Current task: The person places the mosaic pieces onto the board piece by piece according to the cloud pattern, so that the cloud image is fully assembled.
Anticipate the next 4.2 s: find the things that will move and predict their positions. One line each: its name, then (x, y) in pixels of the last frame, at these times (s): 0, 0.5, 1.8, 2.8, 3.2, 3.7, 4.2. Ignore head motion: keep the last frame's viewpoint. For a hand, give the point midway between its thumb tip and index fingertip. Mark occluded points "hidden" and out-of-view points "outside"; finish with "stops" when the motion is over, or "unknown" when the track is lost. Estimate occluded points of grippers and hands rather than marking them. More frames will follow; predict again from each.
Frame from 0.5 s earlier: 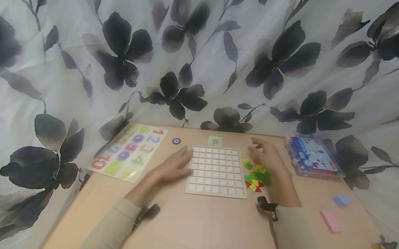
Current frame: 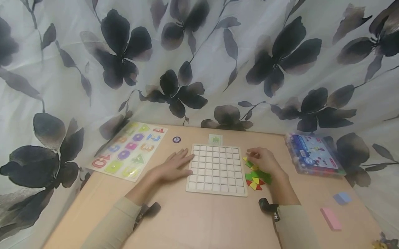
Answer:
yellow mosaic piece: (246, 159) (244, 158) (223, 147) (209, 153) stops
right hand: (247, 155) (244, 158) (223, 146) (208, 151) (208, 153) (208, 153) (216, 144)

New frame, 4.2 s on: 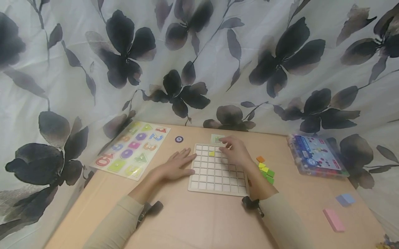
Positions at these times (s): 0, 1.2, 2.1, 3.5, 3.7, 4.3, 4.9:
orange square mosaic piece: (261, 159) (261, 159) (260, 159) (227, 144) (224, 146) (220, 152) (218, 154)
right hand: (218, 144) (259, 149) (259, 157) (227, 143) (224, 146) (219, 152) (218, 154)

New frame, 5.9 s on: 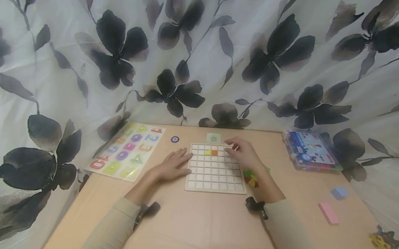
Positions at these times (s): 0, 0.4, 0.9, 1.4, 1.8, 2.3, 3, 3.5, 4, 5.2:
yellow mosaic piece: (258, 162) (258, 162) (258, 162) (258, 162) (257, 162) (257, 150) (241, 144) (228, 146) (223, 149) (220, 153)
right hand: (224, 145) (237, 146) (252, 150) (256, 161) (255, 162) (254, 152) (239, 144) (227, 144) (222, 147) (218, 153)

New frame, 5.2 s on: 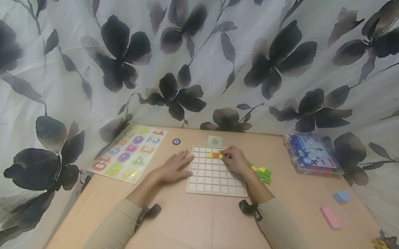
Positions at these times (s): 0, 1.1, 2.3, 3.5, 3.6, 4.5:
yellow mosaic piece: (262, 169) (262, 169) (262, 169) (262, 169) (262, 169) (237, 148)
right hand: (220, 156) (229, 149) (260, 165) (260, 171) (260, 170) (237, 148)

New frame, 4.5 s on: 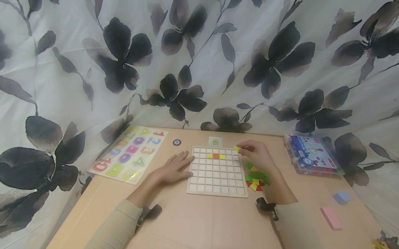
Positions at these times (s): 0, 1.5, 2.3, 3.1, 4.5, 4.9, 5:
yellow mosaic piece: (238, 149) (203, 160) stops
right hand: (238, 149) (202, 159) (201, 161) (216, 148) (248, 163) stops

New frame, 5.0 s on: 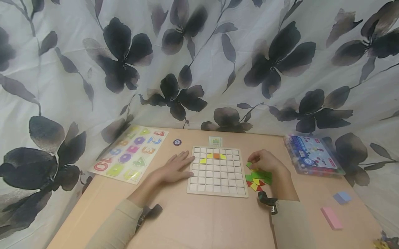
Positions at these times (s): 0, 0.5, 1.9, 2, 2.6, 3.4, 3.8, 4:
green square mosaic piece: (249, 165) (249, 164) (227, 150) (226, 151) (213, 157) (209, 160) stops
right hand: (248, 166) (248, 163) (227, 152) (226, 152) (213, 157) (209, 162) (209, 162) (211, 157)

